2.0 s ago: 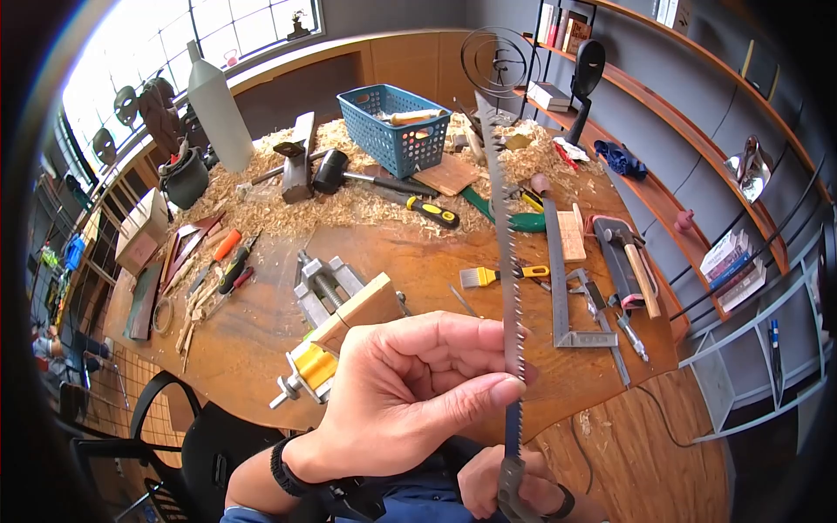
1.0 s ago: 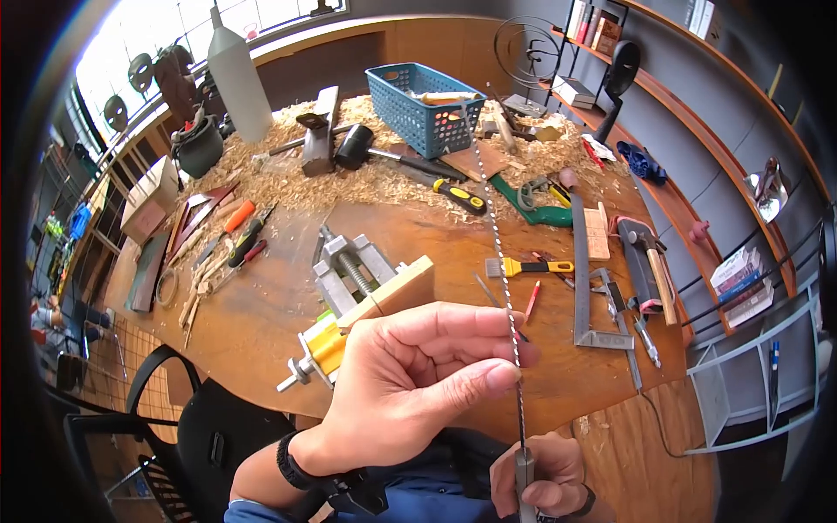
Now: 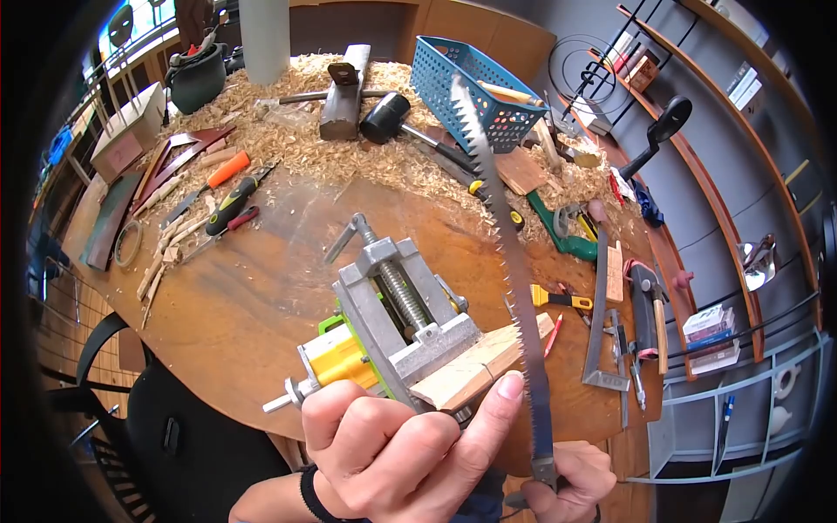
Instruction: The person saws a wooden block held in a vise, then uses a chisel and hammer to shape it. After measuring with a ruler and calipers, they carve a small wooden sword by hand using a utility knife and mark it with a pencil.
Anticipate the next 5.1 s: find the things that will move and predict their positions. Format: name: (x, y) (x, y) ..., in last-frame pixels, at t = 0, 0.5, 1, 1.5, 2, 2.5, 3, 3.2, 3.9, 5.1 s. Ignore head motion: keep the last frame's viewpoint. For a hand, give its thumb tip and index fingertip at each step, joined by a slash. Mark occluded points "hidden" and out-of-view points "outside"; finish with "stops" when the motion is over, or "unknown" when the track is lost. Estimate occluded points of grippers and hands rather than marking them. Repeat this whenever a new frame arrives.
narrow hand saw with grey metal handle: (531, 340) (533, 336) (536, 335) (508, 327) (537, 328) (527, 334) (497, 344) (483, 349) (529, 328) (576, 330)
left hand: (446, 411)/(492, 393) (449, 412)/(511, 382) (454, 404)/(515, 371) (450, 418)/(509, 381) (490, 385)/(526, 374) (509, 368)/(543, 345) (502, 356)/(546, 344) (506, 361)/(546, 352) (500, 366)/(539, 348) (518, 349)/(547, 334)
right hand: (524, 486)/(527, 456) (522, 478)/(531, 445) (525, 467)/(532, 439) (524, 454)/(539, 416) (524, 462)/(532, 421) (553, 450)/(562, 411) (549, 453)/(561, 412) (549, 452)/(561, 410) (538, 443)/(547, 403) (528, 436)/(538, 397)

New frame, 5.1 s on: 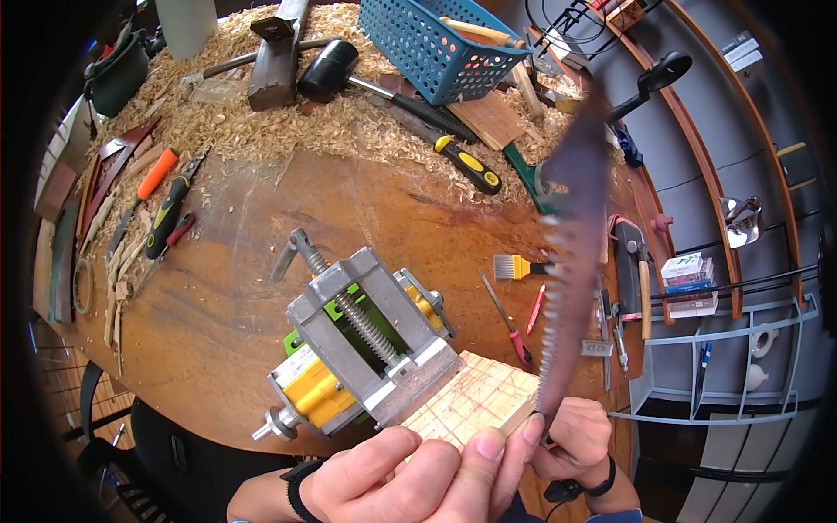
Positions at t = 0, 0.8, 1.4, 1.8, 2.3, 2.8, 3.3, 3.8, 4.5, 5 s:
narrow hand saw with grey metal handle: (565, 327) (505, 345) (520, 342) (517, 345) (526, 335) (531, 332) (527, 332) (530, 336) (535, 338) (544, 337)
left hand: (508, 426)/(543, 430) (489, 428)/(545, 433) (464, 434)/(524, 436) (481, 435)/(520, 435) (471, 428)/(533, 427) (481, 434)/(542, 430) (477, 444)/(530, 437) (497, 429)/(513, 431) (493, 432)/(514, 433) (480, 434)/(505, 433)
right hand: (515, 435)/(524, 405) (581, 483)/(582, 442) (599, 480)/(574, 445) (590, 475)/(549, 460) (598, 444)/(557, 475) (600, 444)/(586, 474) (562, 468)/(549, 471) (544, 476)/(550, 463) (544, 470)/(560, 457) (545, 472)/(567, 456)

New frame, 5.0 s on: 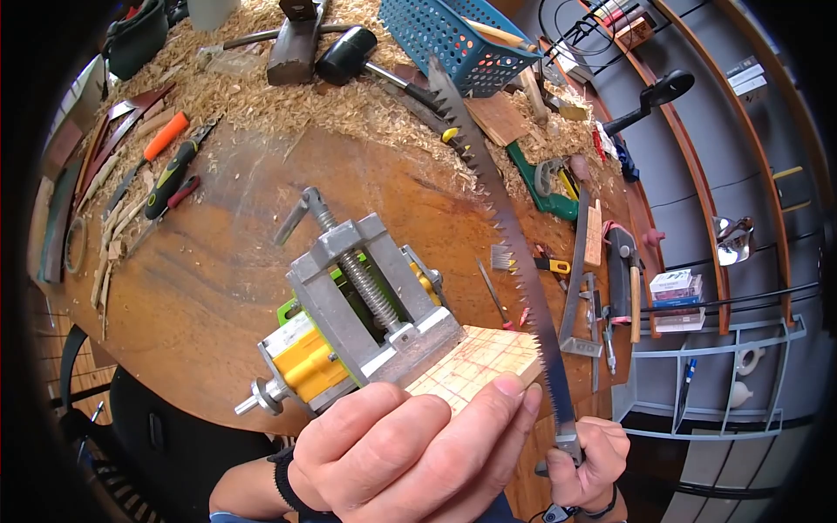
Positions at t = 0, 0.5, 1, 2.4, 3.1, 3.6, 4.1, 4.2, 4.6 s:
narrow hand saw with grey metal handle: (541, 320) (543, 322) (544, 322) (542, 322) (541, 321) (519, 320) (561, 382) (566, 407) (568, 474)
left hand: (485, 400)/(513, 395) (494, 401)/(513, 400) (483, 412)/(521, 405) (492, 406)/(513, 403) (450, 419)/(529, 398) (457, 408)/(519, 399) (573, 491)/(606, 490) (600, 519)/(609, 492) outside/(603, 520)
right hand: (541, 457)/(561, 444) (546, 456)/(563, 448) (546, 457)/(557, 450) (561, 458)/(547, 454) (538, 452)/(550, 440) (536, 448)/(543, 443) (593, 497)/(550, 502) (598, 513)/(552, 520) (583, 521)/outside

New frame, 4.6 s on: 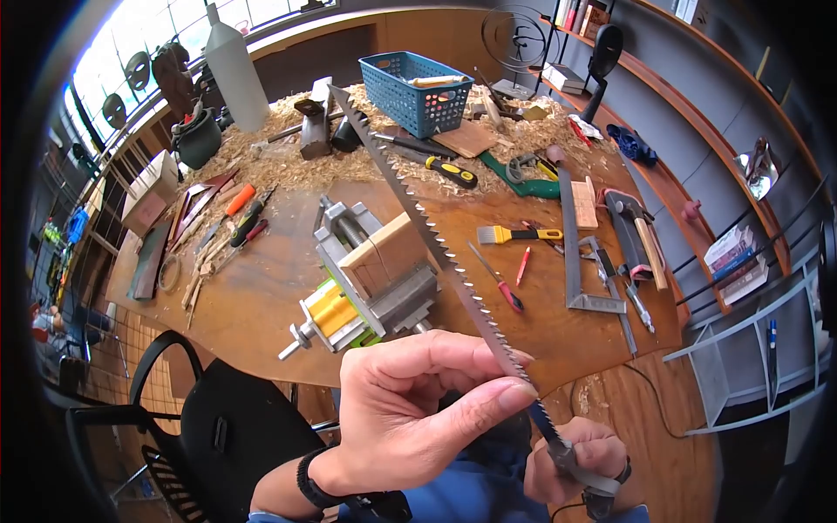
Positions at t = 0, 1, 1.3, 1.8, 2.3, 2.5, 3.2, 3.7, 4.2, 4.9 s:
narrow hand saw with grey metal handle: (494, 337) (476, 307) (490, 305) (452, 278) (433, 281) (430, 278) (435, 277) (429, 264) (400, 212) (434, 247)
left hand: (508, 400)/(511, 359) (500, 381)/(508, 340) (501, 371)/(507, 333) (390, 253)/(398, 229) (394, 247)/(407, 220) (392, 251)/(410, 219) (381, 241)/(406, 214) (387, 235)/(412, 208) (390, 241)/(410, 216) (400, 245)/(412, 216)
right hand: (581, 452)/(550, 494) (533, 427)/(515, 434) (530, 427)/(515, 435) (533, 368)/(539, 340) (540, 381)/(533, 322) (563, 378)/(545, 321) (581, 373)/(555, 319) (562, 358)/(537, 305) (486, 292)/(472, 237) (545, 341)/(526, 281)

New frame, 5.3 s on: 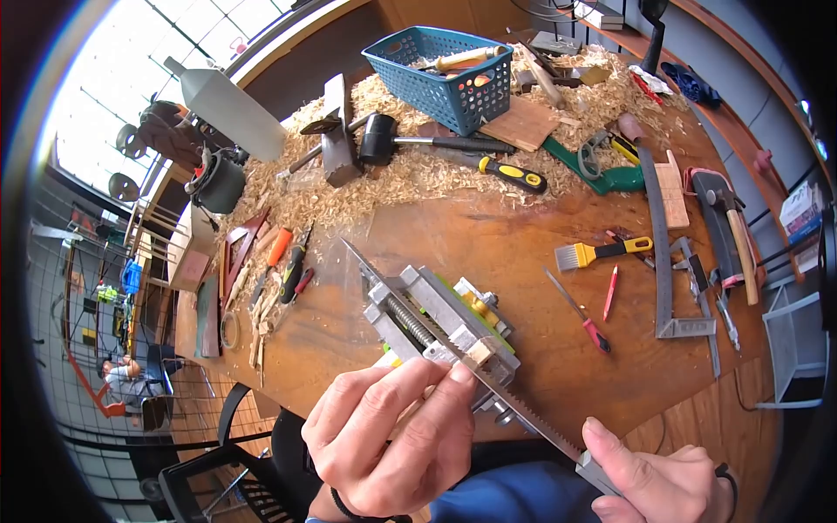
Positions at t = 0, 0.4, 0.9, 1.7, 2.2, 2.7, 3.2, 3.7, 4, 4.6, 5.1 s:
narrow hand saw with grey metal handle: (497, 387) (446, 341) (499, 381) (601, 357) (592, 246) (594, 226) stops
wooden block with pencil grid lines: (458, 369) (458, 369) (458, 369) (458, 369) (458, 369) (458, 369) (448, 371) (454, 367) (453, 369) (435, 373) (388, 329)
grey, yellow and green metal vise: (435, 327) (435, 327) (435, 327) (435, 327) (435, 327) (435, 327) (435, 327) (435, 327) (435, 327) (427, 346) (447, 381)
left hand: (456, 387)/(464, 375) (459, 386)/(465, 370) (454, 386)/(461, 379) (463, 388)/(468, 375) (470, 391)/(480, 381) (314, 360)/(325, 351) (447, 406)/(429, 372) (455, 402)/(435, 381) (454, 405)/(432, 385) (447, 411)/(343, 335) (364, 372)/(351, 280)
right hand: (608, 500)/(600, 432) (540, 460)/(529, 378) (602, 500)/(605, 432) (606, 414)/(614, 350) (636, 302)/(639, 270) (608, 413)/(606, 398) (514, 413)/(506, 420) (490, 467)/(494, 463) (517, 446)/(533, 448) (491, 387)/(449, 335) (508, 396)/(479, 370)

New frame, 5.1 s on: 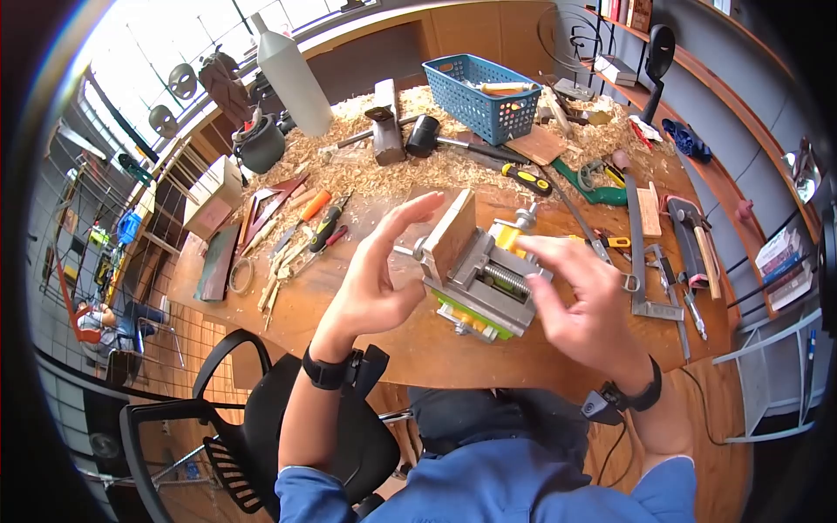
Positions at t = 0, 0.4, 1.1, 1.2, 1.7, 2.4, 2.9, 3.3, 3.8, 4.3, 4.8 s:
wooden block with pencil grid lines: (449, 237) (449, 233) (476, 304) (480, 305) (482, 299) (471, 287) (470, 299) (470, 296) (463, 272) (447, 246) (447, 247)
grey, yellow and green metal vise: (488, 280) (490, 281) (490, 281) (490, 281) (490, 281) (490, 281) (490, 281) (490, 281) (517, 293) (494, 306) (484, 305)
left hand: (418, 274)/(431, 196) (442, 299)/(486, 194) (479, 349)/(472, 255) (482, 348)/(475, 255) (485, 340)/(473, 252) (471, 272)/(513, 251) (490, 387)/(440, 284) (497, 342)/(474, 278) (482, 329)/(468, 260) (438, 302)/(442, 230) (435, 302)/(448, 231)
right hand: (536, 284)/(524, 248) (581, 325)/(577, 295) (565, 266)/(562, 254) (571, 269)/(570, 263) (572, 258)/(565, 233) (532, 293)/(527, 231) (485, 269)/(460, 256) (482, 274)/(456, 270) (579, 310)/(575, 299) (499, 420)/(516, 404) (522, 420)/(520, 416)

